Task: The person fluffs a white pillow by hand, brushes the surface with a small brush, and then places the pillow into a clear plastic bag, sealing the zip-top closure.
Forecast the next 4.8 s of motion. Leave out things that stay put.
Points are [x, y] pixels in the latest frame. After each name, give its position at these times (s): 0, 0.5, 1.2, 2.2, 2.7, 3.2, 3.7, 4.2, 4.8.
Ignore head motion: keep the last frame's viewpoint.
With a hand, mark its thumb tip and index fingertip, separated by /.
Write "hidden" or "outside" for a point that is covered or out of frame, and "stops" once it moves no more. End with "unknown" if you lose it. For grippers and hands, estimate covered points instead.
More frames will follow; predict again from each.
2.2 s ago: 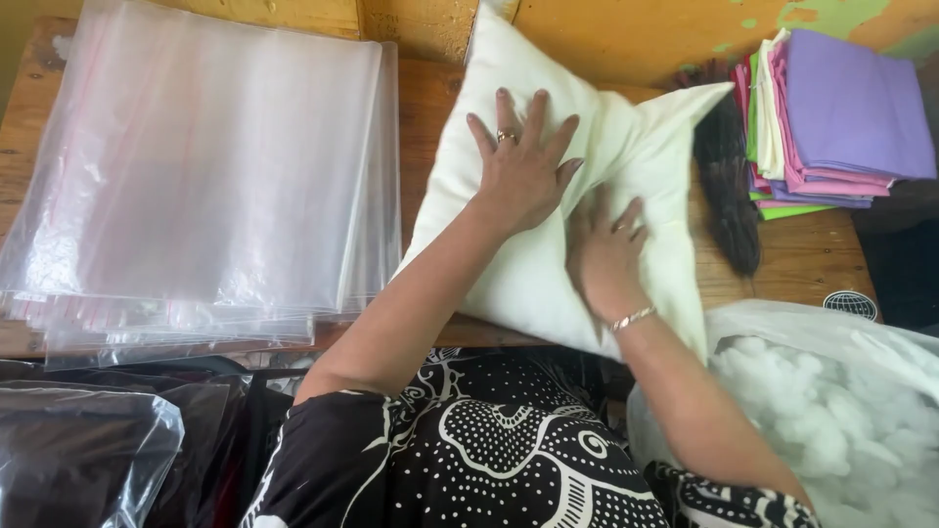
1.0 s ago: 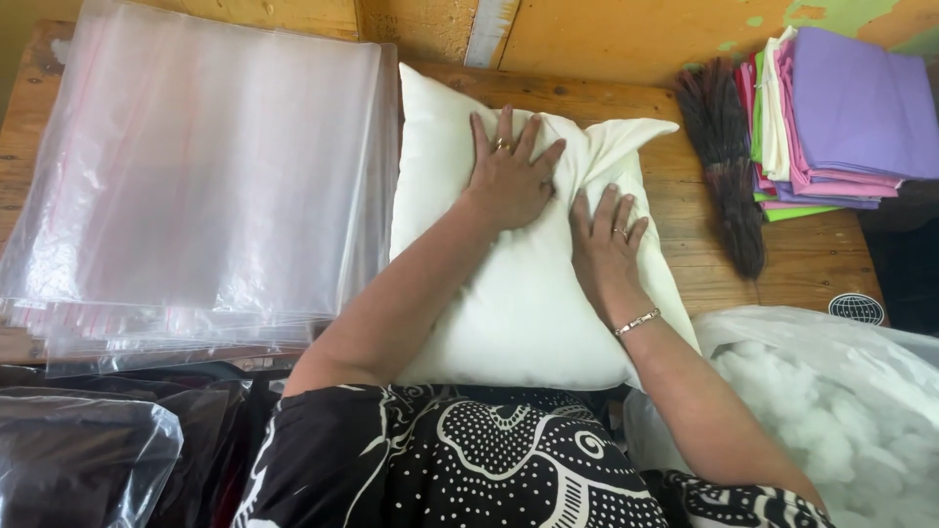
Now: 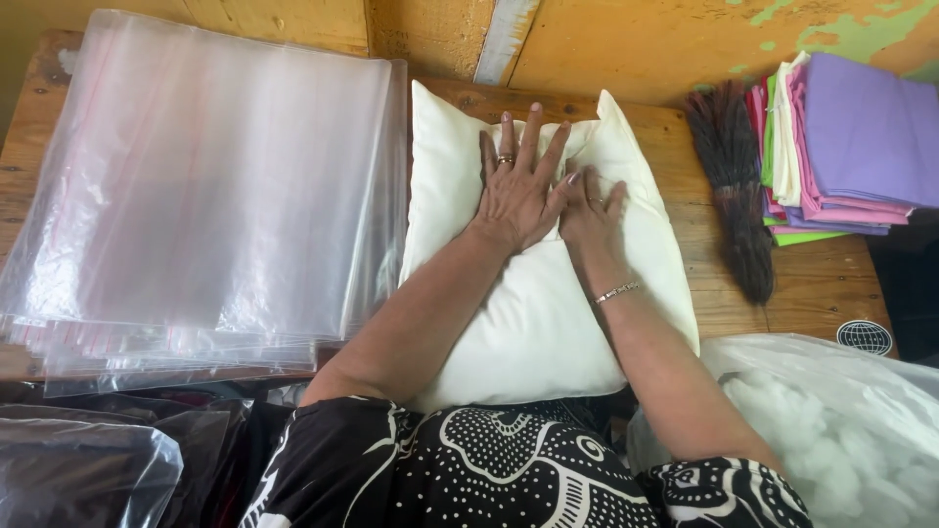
left hand: [571, 172]/[566, 125] [576, 177]/[568, 144] [569, 189]/[560, 141] [587, 185]/[577, 147] [591, 211]/[576, 164] [590, 203]/[574, 157] [582, 196]/[564, 151] [585, 200]/[569, 160] [656, 259]/[622, 231]
right hand: [562, 217]/[553, 179] [563, 198]/[558, 186] [596, 225]/[623, 200] [582, 240]/[606, 213] [613, 316]/[626, 278] [625, 320]/[643, 303] [616, 312]/[614, 283] [587, 330]/[599, 316] [661, 310]/[669, 290]

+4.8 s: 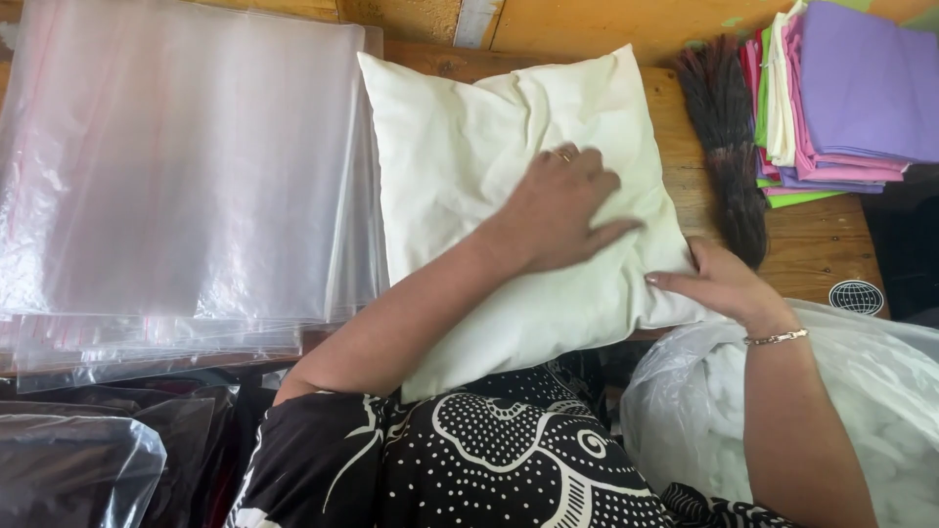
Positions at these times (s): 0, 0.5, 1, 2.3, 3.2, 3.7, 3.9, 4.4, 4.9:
white pillow: [521, 217] [528, 208] [519, 219] [551, 191] [552, 220] [556, 232] [567, 226] [566, 214] [563, 211]
left hand: [640, 224]/[605, 196] [590, 267]/[612, 260] [637, 295]/[623, 232] [550, 257]/[514, 190] [514, 168]/[497, 122] [509, 186]/[505, 156] [506, 182]/[500, 176] [517, 185]/[508, 152] [488, 161]/[491, 159]
right hand: [648, 277]/[657, 257] [687, 231]/[687, 255] [636, 230]/[631, 255] [590, 168]/[609, 137] [569, 172]/[575, 142] [544, 160]/[559, 151] [581, 140]/[595, 132] [538, 135]/[547, 126] [620, 197]/[658, 163]

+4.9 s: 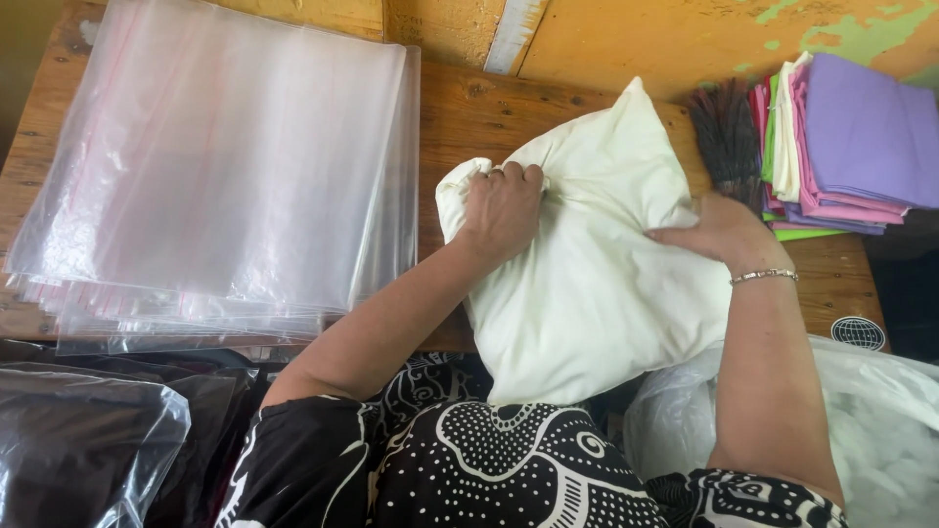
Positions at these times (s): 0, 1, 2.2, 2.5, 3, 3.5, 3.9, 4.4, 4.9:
white pillow: [590, 246] [576, 206] [551, 203] [557, 208] [548, 209] [556, 204] [611, 217] [567, 209] [567, 224]
left hand: [521, 194]/[524, 192] [560, 252]/[550, 203] [533, 260]/[529, 233] [551, 271]/[553, 248] [585, 235]/[574, 189] [544, 208]/[542, 197] [539, 240]/[539, 172] [563, 264]/[520, 246] [574, 206]/[577, 161]
right hand: [646, 237]/[682, 208] [622, 234]/[645, 205] [624, 285]/[626, 275] [600, 309]/[596, 285] [569, 303]/[553, 241] [568, 270]/[563, 243] [627, 259]/[664, 220] [596, 289]/[606, 283] [585, 237]/[601, 197]

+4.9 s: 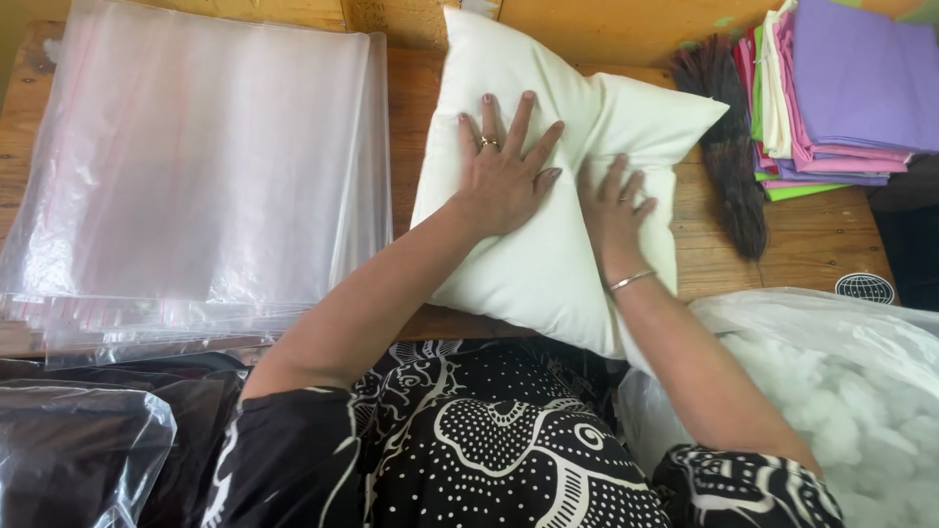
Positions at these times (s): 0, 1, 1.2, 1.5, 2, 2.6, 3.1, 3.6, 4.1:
white pillow: [555, 191] [549, 224] [536, 231] [548, 232] [547, 233] [542, 222] [534, 226] [543, 221] [545, 216]
dark feather brush: [726, 147] [726, 147] [726, 147] [726, 147] [726, 147] [712, 114] [636, 157] [511, 212] [657, 172]
left hand: [558, 169]/[558, 124] [554, 134]/[544, 114] [541, 153]/[543, 125] [562, 185]/[557, 146] [531, 134]/[511, 90] [593, 249]/[583, 181] [562, 315]/[568, 263] [568, 310]/[572, 258] [508, 234]/[474, 171]
right hand: [575, 203]/[589, 160] [601, 145]/[611, 124] [565, 179]/[573, 150] [585, 151]/[609, 115] [636, 149]/[654, 129] [719, 151]/[721, 156] [669, 188]/[671, 175] [573, 235]/[564, 214] [646, 194]/[688, 189]

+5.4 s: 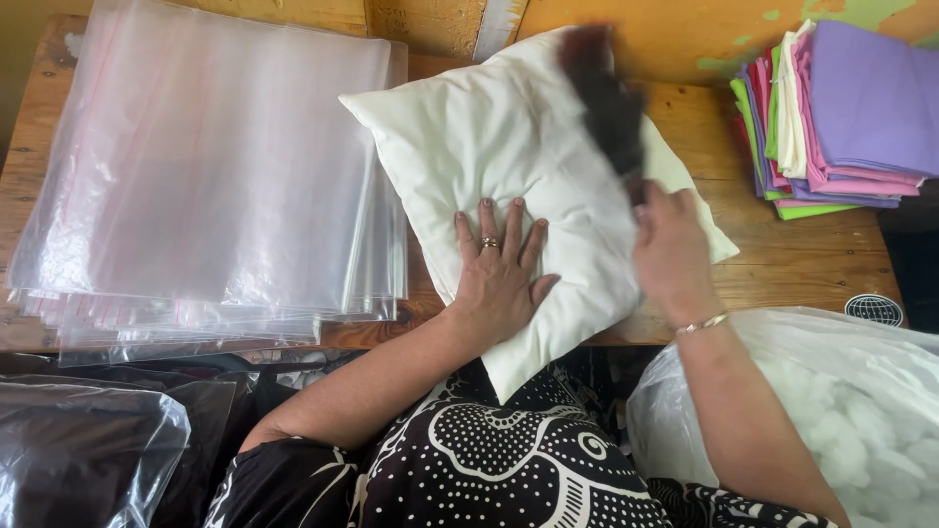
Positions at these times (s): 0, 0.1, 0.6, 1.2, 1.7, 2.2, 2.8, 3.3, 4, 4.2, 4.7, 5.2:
white pillow: [531, 198] [529, 196] [532, 200] [520, 157] [508, 184] [508, 181] [501, 179] [512, 183] [511, 172] [519, 160] [556, 186] [526, 210]
dark feather brush: [624, 154] [512, 230] [724, 156] [692, 42] [527, 156] [683, 182] [630, 175] [485, 192] [687, 172] [696, 151] [790, 130] [475, 186]
left hand: [559, 276]/[543, 223] [555, 281]/[531, 260] [470, 276]/[508, 235] [519, 296]/[546, 268] [530, 215]/[498, 152] [508, 236]/[480, 180] [510, 234]/[466, 174] [510, 238]/[458, 177] [604, 260]/[553, 197] [613, 200]/[534, 145] [559, 200]/[588, 217] [498, 266]/[476, 217]
right hand: [646, 213]/[646, 189] [559, 265]/[542, 241] [692, 191]/[708, 199] [674, 66]/[705, 71] [563, 214]/[565, 188] [684, 200]/[694, 203] [633, 207]/[644, 200] [506, 253]/[509, 221] [691, 182]/[700, 188] [700, 170]/[703, 179] [791, 149]/[791, 126] [505, 248]/[508, 229]

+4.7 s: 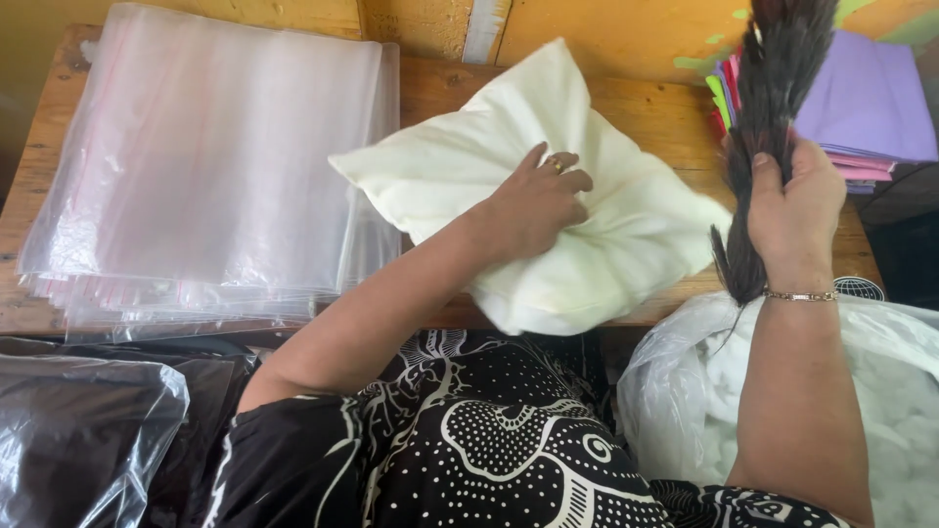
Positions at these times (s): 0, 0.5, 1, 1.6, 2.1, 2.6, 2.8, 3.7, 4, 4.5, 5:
white pillow: [546, 198] [517, 221] [516, 213] [542, 211] [536, 226] [537, 229] [550, 246] [562, 207] [529, 228] [523, 223] [523, 220]
dark feather brush: [763, 139] [468, 199] [629, 169] [669, 188] [518, 184] [662, 186] [488, 178] [720, 161] [689, 173] [543, 159] [471, 228]
left hand: [548, 210]/[578, 226] [492, 275]/[470, 229] [522, 284]/[483, 214] [529, 266]/[501, 202] [499, 206]/[476, 164] [511, 224]/[481, 181] [523, 251]/[511, 211] [490, 123]/[505, 129] [571, 216]/[535, 159] [521, 255]/[477, 199] [513, 265]/[484, 203]
right hand: [767, 157]/[766, 136] [498, 257]/[501, 240] [632, 196]/[642, 198] [669, 208]/[679, 211] [539, 218]/[541, 195] [666, 196]/[674, 200] [535, 220]/[531, 192] [702, 180]/[716, 171] [680, 207]/[699, 189] [581, 188]/[569, 171] [509, 270]/[505, 246]

